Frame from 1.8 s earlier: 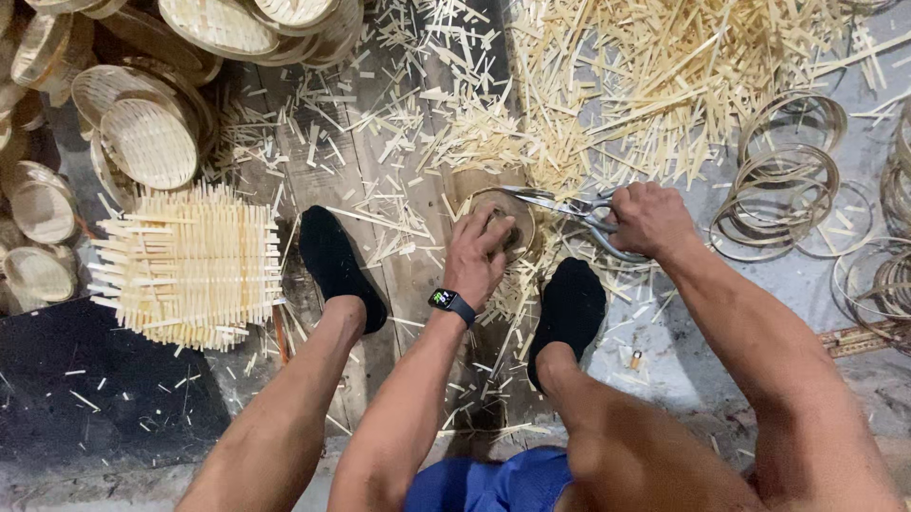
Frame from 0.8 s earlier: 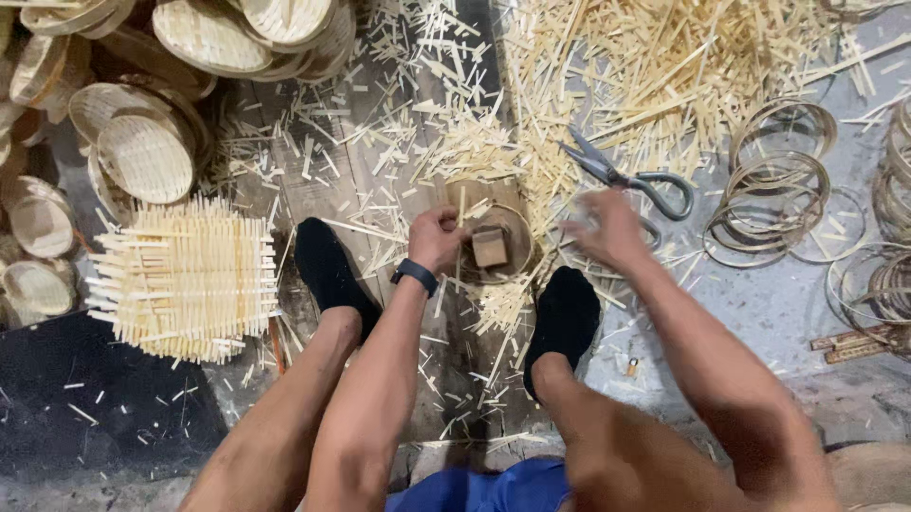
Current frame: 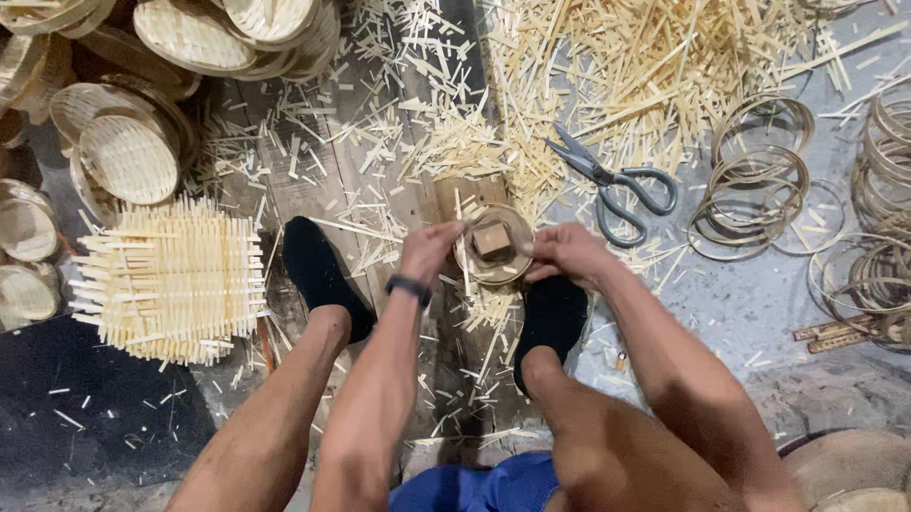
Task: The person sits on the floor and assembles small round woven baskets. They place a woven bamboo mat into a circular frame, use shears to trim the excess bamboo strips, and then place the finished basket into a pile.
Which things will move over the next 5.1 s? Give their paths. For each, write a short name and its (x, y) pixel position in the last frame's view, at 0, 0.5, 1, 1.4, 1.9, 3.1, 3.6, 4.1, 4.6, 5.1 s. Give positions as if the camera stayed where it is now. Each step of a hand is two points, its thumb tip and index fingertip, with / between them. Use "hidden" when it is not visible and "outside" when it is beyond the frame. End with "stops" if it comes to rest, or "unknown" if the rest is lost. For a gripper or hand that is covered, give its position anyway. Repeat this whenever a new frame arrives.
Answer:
small round woven basket: (494, 246) (486, 248) (479, 235) (401, 148) hidden hidden hidden hidden hidden hidden
wooden disc mold with block handle: (492, 240) (487, 245) (499, 245) (511, 278) (491, 258) (465, 242) (464, 233) hidden hidden hidden
woven bamboo mat: (175, 280) (175, 280) (175, 280) (175, 280) (175, 280) (175, 255) (173, 252) (484, 254) (490, 248) (487, 246)
left hand: (463, 232)/(459, 228) (463, 249)/(461, 254) (460, 212)/(466, 205) (351, 100)/(366, 135) (470, 236)/(474, 256) (197, 310)/(200, 319) (95, 285)/(89, 287) (465, 213)/(456, 193) (477, 238)/(452, 190) (472, 231)/(454, 209)
right hand: (523, 246)/(526, 251) (516, 237)/(523, 242) (500, 244)/(507, 245) (530, 265)/(524, 271) (520, 256)/(498, 244) (489, 249)/(489, 267) (497, 240)/(497, 249) (559, 200)/(555, 188) (581, 181)/(589, 174) (510, 173)/(515, 168)

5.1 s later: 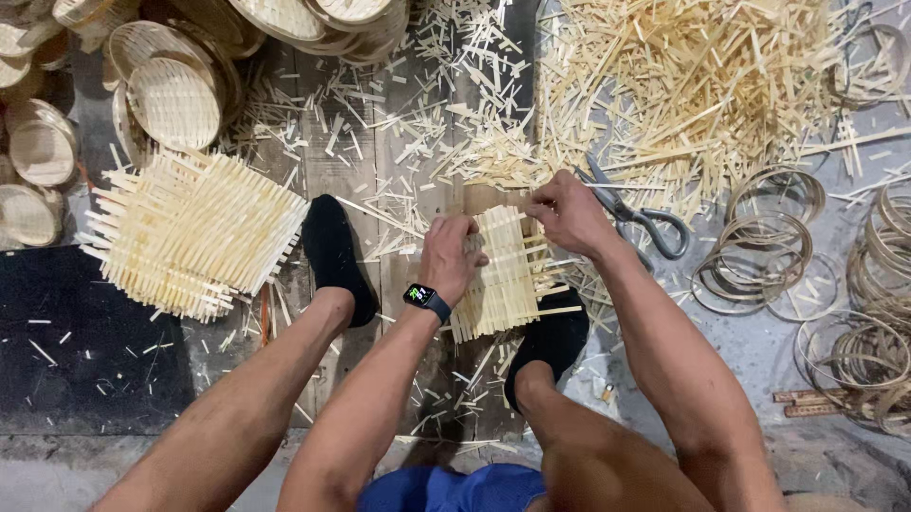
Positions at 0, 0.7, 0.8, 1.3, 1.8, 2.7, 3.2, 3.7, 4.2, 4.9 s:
woven bamboo mat: (494, 273) (501, 262) (492, 261) (490, 256) (496, 256) (495, 255) (485, 251) (485, 247) (484, 245) (475, 241)
left hand: (483, 257)/(471, 233) (481, 257)/(437, 223) (470, 255)/(422, 230) (464, 251)/(441, 220) (496, 246)/(533, 230) (473, 244)/(451, 197) (449, 256)/(438, 244) (471, 292)/(455, 299) (477, 292)/(469, 292) (471, 290)/(471, 288)
right hand: (530, 210)/(534, 206) (570, 233)/(602, 209) (554, 257)/(569, 244) (544, 261)/(562, 245) (522, 297)/(537, 281) (533, 260)/(550, 245) (525, 256)/(528, 249) (523, 256)/(530, 251) (523, 255)/(551, 239) (484, 266)/(477, 231)

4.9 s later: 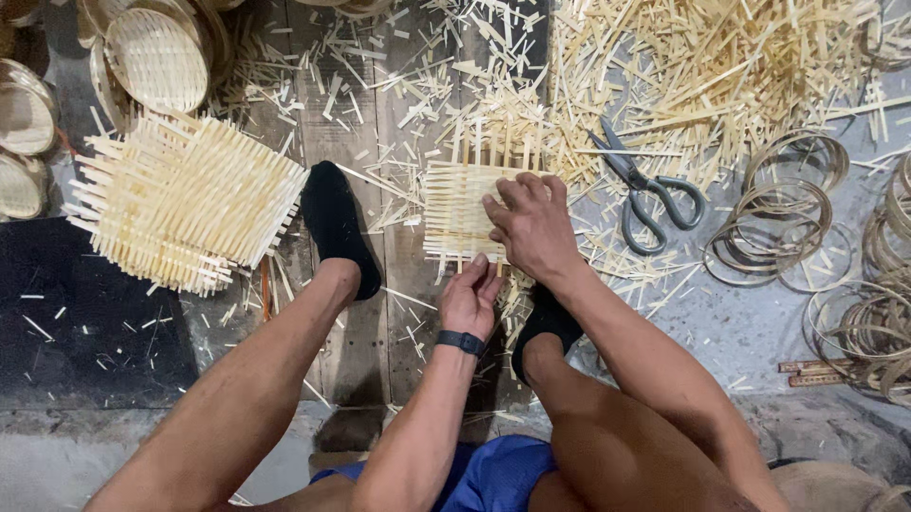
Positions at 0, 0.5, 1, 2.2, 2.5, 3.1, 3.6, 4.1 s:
woven bamboo mat: (484, 210) (484, 211) (483, 205) (504, 216) stops
thin bamboo hoop: hidden hidden hidden hidden (859, 318) (656, 335) (632, 398) (577, 267)
left hand: (478, 262)/(477, 260) (469, 254)/(471, 254) (464, 253)/(467, 250) (500, 289)/(500, 301) (528, 299)/(525, 308) (642, 247)/(651, 264) (577, 231)/(584, 320) (524, 199)/(551, 240)
right hand: (494, 236)/(488, 199) (495, 236)/(489, 200) (498, 233)/(489, 194) (791, 296)/(821, 297) (813, 337)/(816, 332) (678, 411)/(689, 384) (589, 359)/(596, 338) (561, 255)/(602, 186)

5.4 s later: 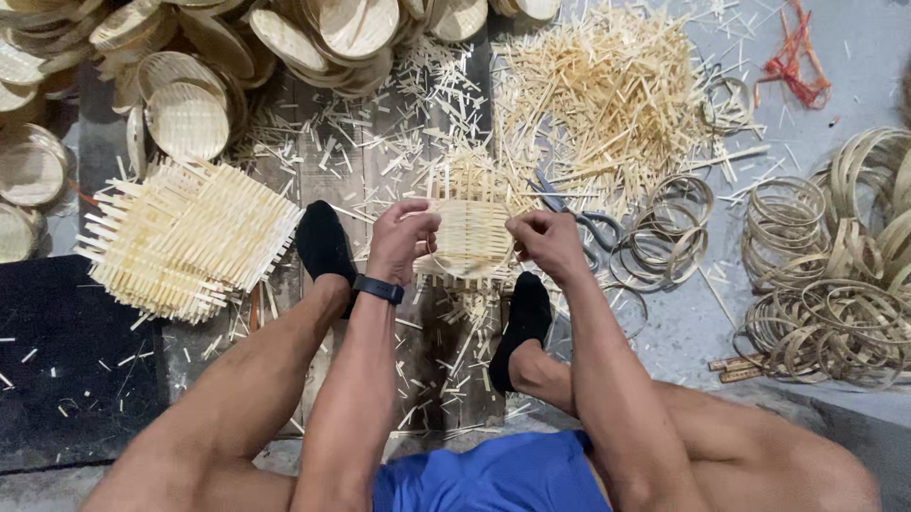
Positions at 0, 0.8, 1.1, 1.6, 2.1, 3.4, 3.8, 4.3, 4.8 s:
woven bamboo mat: (468, 232) (468, 232) (468, 232) (468, 232) (468, 232) (462, 242) (455, 231) (466, 241) (505, 249)
left hand: (434, 214)/(435, 213) (432, 234)/(426, 227) (430, 239)/(426, 231) (435, 237)/(429, 233) (436, 232)/(431, 230) (457, 213)/(454, 215) (430, 206)/(426, 210) (450, 220)/(442, 210) (494, 282)/(507, 262)
right hand: (510, 224)/(509, 232) (496, 233)/(503, 229) (495, 231)/(499, 226) (495, 236)/(501, 231) (496, 234)/(499, 231) (481, 227)/(489, 236) (715, 138)/(726, 138) (777, 466)/(769, 453) (596, 302)/(595, 301)

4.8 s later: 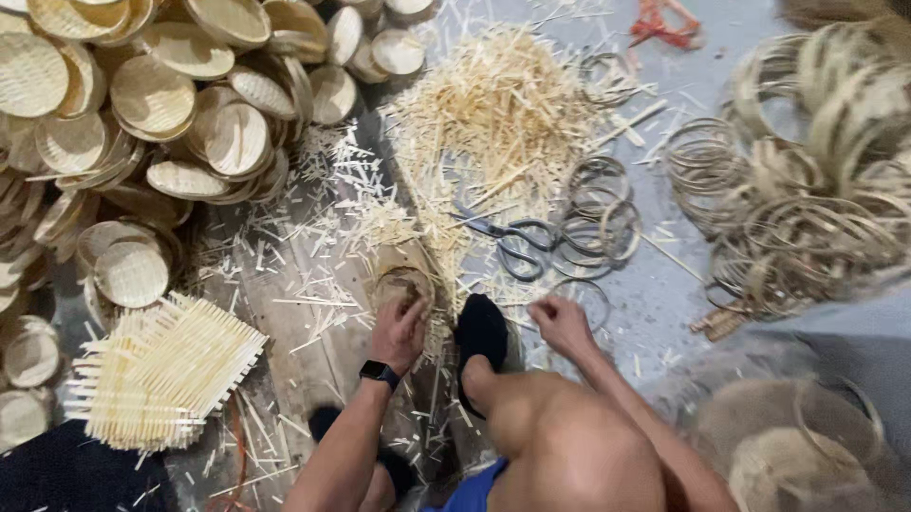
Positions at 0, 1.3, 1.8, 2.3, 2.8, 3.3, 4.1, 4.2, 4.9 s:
metal shears: (501, 233) (470, 280) (471, 269) (466, 275) (461, 276) (454, 280) (462, 282) (457, 284) (509, 243)
wooden disc mold with block handle: (403, 292) (400, 288) (405, 289) (401, 294) (410, 298) (404, 299) (396, 302) (397, 303) (412, 312)
left hand: (422, 320)/(424, 299) (414, 294)/(399, 269) (410, 304)/(391, 276) (418, 299)/(379, 277) (417, 314)/(406, 284) (418, 307)/(405, 284) (411, 313)/(396, 290) (410, 308)/(402, 285) (416, 309)/(406, 301)
right hand: (532, 310)/(536, 308) (491, 288)/(503, 274) (488, 275)/(502, 263) (480, 286)/(500, 267) (469, 289)/(495, 268) (465, 290)/(484, 271) (480, 283)/(493, 269) (471, 290)/(491, 275) (507, 280)/(528, 254)

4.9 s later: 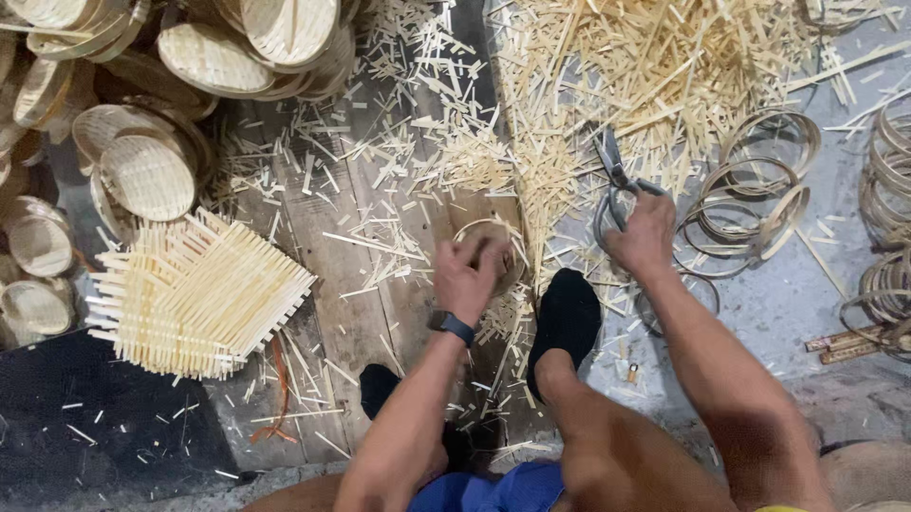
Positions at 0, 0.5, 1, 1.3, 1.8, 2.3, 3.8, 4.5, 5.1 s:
wooden disc mold with block handle: (488, 253) (495, 274) (492, 262) (485, 260) (504, 268) (508, 261) (446, 261) (445, 266) hidden
woven bamboo mat: (488, 253) (492, 272) (489, 266) (484, 259) (502, 255) (450, 260) hidden hidden hidden
woven bamboo mat: (235, 289) (235, 289) (235, 289) (235, 289) (235, 289) (235, 289) (201, 270) (358, 217) (460, 249)
left hand: (495, 252)/(482, 237) (468, 251)/(460, 242) (450, 256)/(449, 269) (465, 273)/(470, 272) (498, 240)/(493, 232) (440, 215)/(436, 228) (267, 276)/(259, 269) (388, 270)/(387, 274) (436, 256)/(427, 246)
right hand: (606, 228)/(642, 201) (522, 257)/(525, 256) (523, 265)/(521, 269) (515, 262)/(519, 268) (498, 275)/(506, 254) (529, 267)/(524, 256) (495, 263)/(492, 274) (533, 230)/(506, 237) (505, 252)/(516, 245)

